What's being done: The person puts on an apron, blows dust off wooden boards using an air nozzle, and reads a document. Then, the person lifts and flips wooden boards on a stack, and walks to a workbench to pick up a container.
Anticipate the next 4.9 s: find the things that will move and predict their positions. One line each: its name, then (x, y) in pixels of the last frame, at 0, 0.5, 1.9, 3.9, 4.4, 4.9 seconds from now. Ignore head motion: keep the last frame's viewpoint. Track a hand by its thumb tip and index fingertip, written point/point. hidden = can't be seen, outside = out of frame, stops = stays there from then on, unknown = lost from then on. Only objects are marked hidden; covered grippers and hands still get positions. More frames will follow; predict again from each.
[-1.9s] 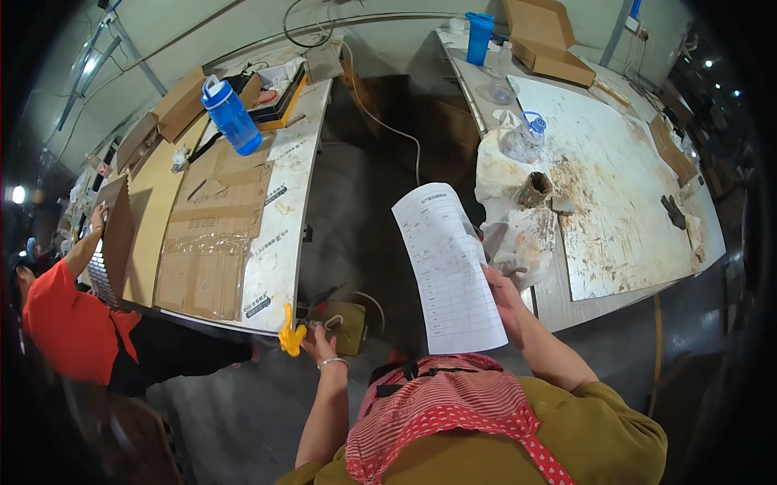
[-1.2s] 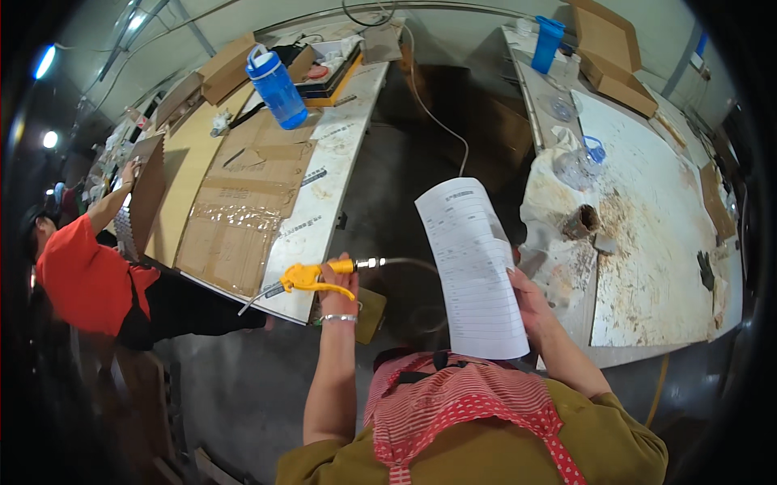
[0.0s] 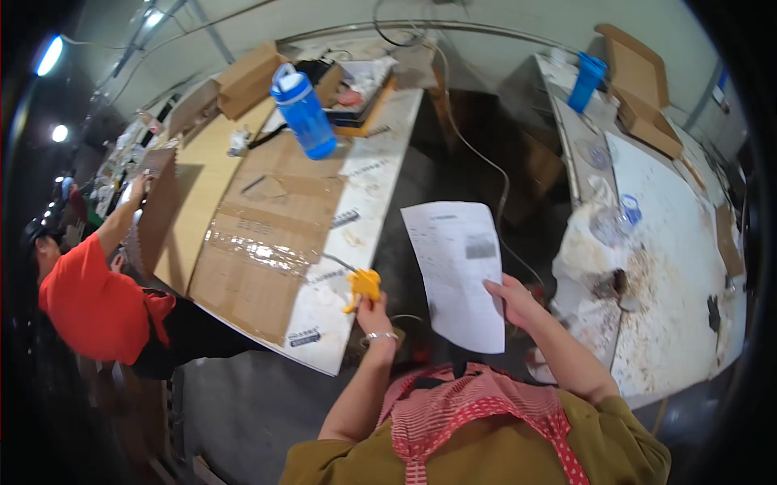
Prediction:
printed white paper sheet: (459, 276) (456, 281) (432, 237) hidden hidden hidden
yellow air blow gun: (363, 286) (379, 291) (348, 326) (364, 329) stops
translucent air hose: (505, 177) (505, 177) (505, 177) (498, 270) (502, 242) (499, 245)
left hand: (381, 295)/(376, 289) (378, 297)/(373, 289) (364, 335)/(353, 330) (514, 384)/(514, 387) (522, 319)/(521, 325) (521, 323)/(522, 327)
right hand: (487, 284)/(480, 278) (469, 286)/(458, 282) (465, 253)/(454, 247) unknown

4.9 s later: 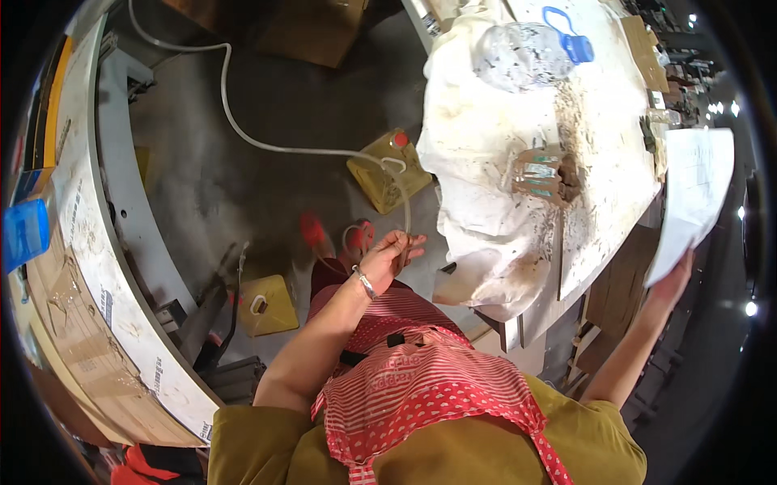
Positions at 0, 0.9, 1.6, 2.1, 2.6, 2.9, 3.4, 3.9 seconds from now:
translucent air hose: (303, 150) (352, 271) (365, 248) (365, 205) (330, 159) (283, 182) (281, 161) (270, 182)
left hand: (403, 237)/(406, 241) (402, 281)/(408, 284) (367, 307)/(385, 310) (397, 277)/(396, 281) (392, 264)/(400, 262) (415, 271)/(422, 275) (388, 271)/(395, 268) (390, 281)/(387, 275)

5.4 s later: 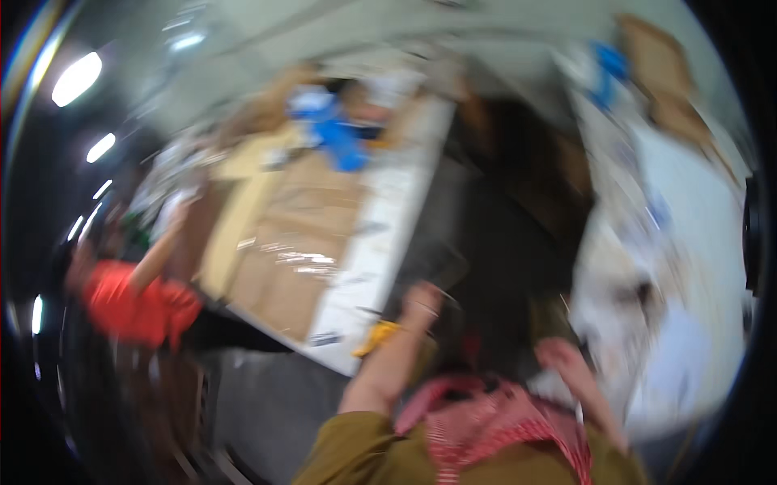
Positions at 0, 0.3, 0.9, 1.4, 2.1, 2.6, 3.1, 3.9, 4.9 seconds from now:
translucent air hose: hidden (408, 241) (437, 209) (463, 180) stops
stained white cloth: (611, 297) (607, 310) (600, 301) (609, 305) (592, 314) (600, 323) (610, 315) (611, 318) (613, 328)
left hand: (427, 294)/(425, 300) (396, 285)/(392, 277) (560, 308)/(567, 285) (609, 297)/(610, 269) (592, 292)/(596, 265) (543, 328)/(545, 319) (431, 411)/(438, 407) (420, 420)/(425, 414) (604, 298)/(607, 275)
right hand: (544, 357)/(540, 346) (577, 392)/(576, 381) (594, 401)/(607, 379) (607, 397)/(607, 381) (619, 407)/(618, 403) (593, 410)/(595, 401) (562, 386)/(557, 379) (574, 398)/(573, 388) (679, 395)/(686, 411)

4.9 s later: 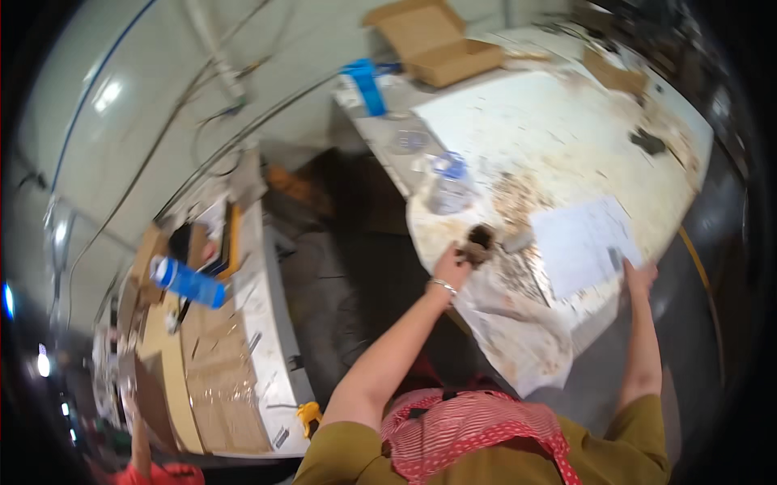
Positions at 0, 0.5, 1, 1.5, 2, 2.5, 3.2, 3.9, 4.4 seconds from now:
printed white paper sheet: (585, 245) (524, 189) (367, 90) (253, 227) (294, 219) (257, 237) (282, 245) (284, 206) (302, 109)
left hand: (462, 265)/(454, 245) (376, 326)/(377, 315) (324, 290)/(328, 293) (265, 310)/(266, 304) (271, 321)/(272, 314) (211, 297)/(213, 293) (243, 264)/(246, 259) (273, 195)/(274, 193) (279, 110)/(284, 108)

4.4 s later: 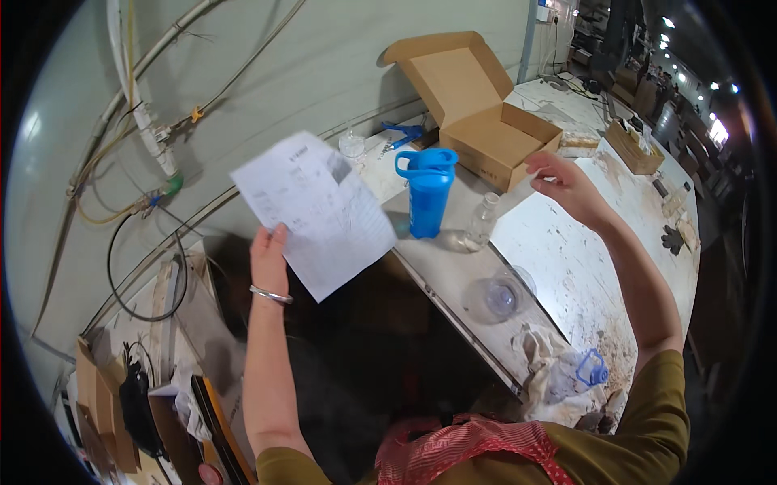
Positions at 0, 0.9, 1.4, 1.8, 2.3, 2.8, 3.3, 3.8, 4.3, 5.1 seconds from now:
printed white paper sheet: (316, 212) (399, 196) (406, 185) (403, 180) (432, 162) (432, 162) (432, 162) (432, 162) (432, 162) hidden
left hand: (280, 224)/(285, 216) (391, 162)/(389, 157) (387, 152)/(384, 149) (400, 157)/(388, 157) (354, 157)/(353, 148) (446, 202)/(440, 193) (609, 282)/(608, 272) unknown
right hand: (541, 185)/(533, 167) (472, 178)/(469, 176) (439, 206)/(425, 192) (437, 192)/(425, 175) (589, 207)/(594, 208) (692, 385)/(693, 378) outside outside outside outside

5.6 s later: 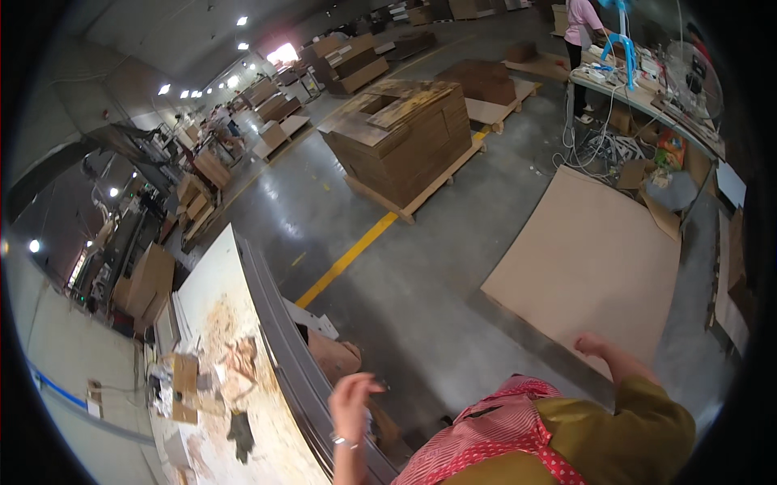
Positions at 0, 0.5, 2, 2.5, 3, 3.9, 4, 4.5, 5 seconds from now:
rustic brown wooden board: (410, 105) (410, 105) (410, 111) (413, 114) (434, 134) (523, 238) (535, 269) (588, 383) (631, 432)
left hand: (365, 383)/(369, 379) (361, 368)/(360, 368) (388, 114)/(384, 111) (389, 119)/(387, 121) (423, 87)/(426, 91) (509, 167)/(512, 172) (530, 187)/(531, 192) (647, 366)/(645, 355) (679, 399)/(676, 389)
right hand: (574, 348)/(573, 350) (524, 303)/(524, 301) (464, 252)/(463, 257) (449, 191)/(449, 196) (424, 211)/(426, 215) (431, 275)/(442, 285) (455, 287)/(466, 292) (539, 407)/(545, 404) (595, 473)/(595, 470)

